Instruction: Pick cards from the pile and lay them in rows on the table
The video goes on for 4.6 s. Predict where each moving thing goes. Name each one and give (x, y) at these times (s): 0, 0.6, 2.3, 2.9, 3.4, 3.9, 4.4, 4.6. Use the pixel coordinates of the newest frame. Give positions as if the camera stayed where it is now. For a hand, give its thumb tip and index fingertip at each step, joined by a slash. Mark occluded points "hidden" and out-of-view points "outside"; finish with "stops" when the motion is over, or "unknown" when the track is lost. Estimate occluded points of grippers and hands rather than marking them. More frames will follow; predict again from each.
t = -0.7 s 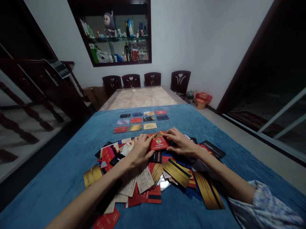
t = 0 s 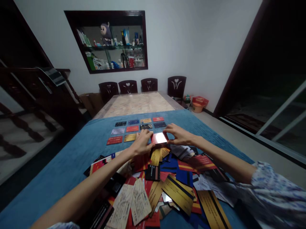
red card with round emblem: (159, 138) (159, 126) (159, 119) stops
left hand: (153, 144)/(154, 138) (154, 131)/(154, 127) (155, 123)/(155, 122) (154, 122)/(156, 119) (156, 121)/(157, 120) (160, 129)/(162, 128) (172, 148)/(172, 147) (177, 152)/(175, 150)
right hand: (167, 143)/(163, 137) (166, 130)/(163, 126) (164, 122)/(162, 120) (164, 120)/(161, 116) (171, 119)/(167, 120) (177, 128)/(174, 130) (185, 145)/(181, 146) (187, 149)/(181, 147)

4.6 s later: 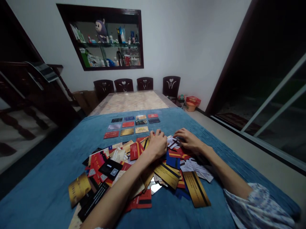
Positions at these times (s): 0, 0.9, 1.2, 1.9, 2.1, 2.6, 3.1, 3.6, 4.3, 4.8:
pale lavender card: (173, 142) (174, 143) (175, 144) (174, 140) (175, 139) (173, 139) (174, 139) (173, 138) (172, 140) (165, 139)
left hand: (168, 143)/(167, 142) (175, 151)/(170, 149) (175, 149)/(170, 149) (165, 141)/(169, 140) (164, 141)/(169, 138) (163, 142)/(169, 137) (165, 142)/(169, 136) (166, 145)/(167, 138) (164, 147)/(165, 141) (157, 145)/(157, 141)
right hand: (177, 141)/(172, 139) (177, 147)/(172, 143) (178, 146)/(173, 143) (180, 139)/(176, 136) (180, 140)/(175, 135) (180, 141)/(174, 135) (179, 143)/(173, 134) (178, 143)/(173, 133) (177, 145)/(173, 137) (169, 144)/(166, 137)

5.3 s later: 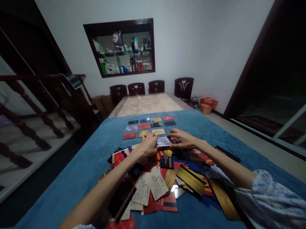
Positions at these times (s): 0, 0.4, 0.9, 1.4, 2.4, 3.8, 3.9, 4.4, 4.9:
pale lavender card: (164, 141) (148, 139) (136, 134) (130, 129) (130, 127) (134, 126) stops
left hand: (156, 148)/(157, 144) (141, 146)/(144, 141) (130, 140)/(133, 136) (126, 135)/(129, 131) (127, 133)/(129, 131) (129, 129)/(132, 126) (133, 128)/(135, 125) (151, 130)/(153, 132) (170, 139)/(172, 140)
right hand: (170, 147)/(166, 139) (155, 144)/(153, 137) (142, 140)/(143, 135) (136, 135)/(138, 130) (136, 132)/(137, 129) (144, 125)/(144, 125) (147, 124)/(147, 125) (162, 128)/(162, 130) (190, 135)/(190, 137)

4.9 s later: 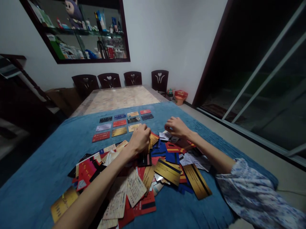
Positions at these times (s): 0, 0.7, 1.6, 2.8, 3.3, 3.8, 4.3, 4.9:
red card with text and gold stripe: (175, 148) (175, 148) (188, 143) (184, 137) (183, 135) (183, 134) (182, 134) (182, 136)
left hand: (147, 135)/(149, 136) (179, 144)/(177, 144) (186, 151)/(182, 149) (173, 138)/(179, 133) (172, 139)/(177, 133) (172, 138)/(176, 131) (173, 139)/(175, 132) (174, 144)/(175, 138)
right hand: (166, 129)/(166, 130) (190, 135)/(185, 135) (192, 150)/(183, 140) (190, 137)/(185, 133) (188, 137)/(184, 132) (188, 139)/(184, 129) (187, 137)/(183, 128) (186, 140)/(181, 131)

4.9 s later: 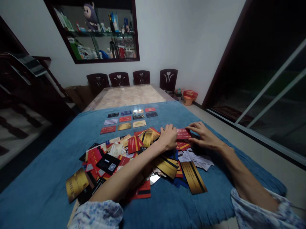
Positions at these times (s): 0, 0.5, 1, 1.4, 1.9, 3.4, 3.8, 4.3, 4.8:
red card with text and gold stripe: (183, 134) (175, 135) (158, 136) (142, 136) (123, 135) (108, 131) stops
left hand: (174, 141)/(176, 135) (166, 140)/(168, 137) (149, 142)/(152, 138) (134, 142)/(139, 136) (115, 141)/(121, 134) (102, 136)/(107, 132) (102, 137)/(107, 132) stops
right hand: (187, 138)/(183, 130) (180, 140)/(176, 132) (164, 141)/(162, 134) (149, 141)/(147, 134) (131, 139)/(130, 132) (115, 135)/(115, 130) stops

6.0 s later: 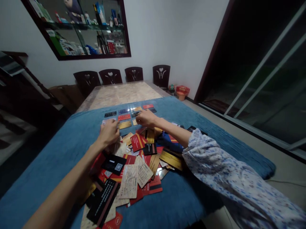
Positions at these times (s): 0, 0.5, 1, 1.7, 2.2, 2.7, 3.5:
left hand: (118, 129)/(121, 126) (148, 129)/(150, 129) (169, 130)/(168, 131) (175, 133)/(171, 134) (172, 133)/(171, 135) (170, 128)/(170, 130) (164, 128)/(169, 124)
right hand: (140, 122)/(139, 124) (163, 121)/(164, 123) (177, 125)/(172, 124) (179, 130)/(171, 127) (178, 131)/(172, 128) (179, 126)/(174, 127) (178, 126)/(173, 121)

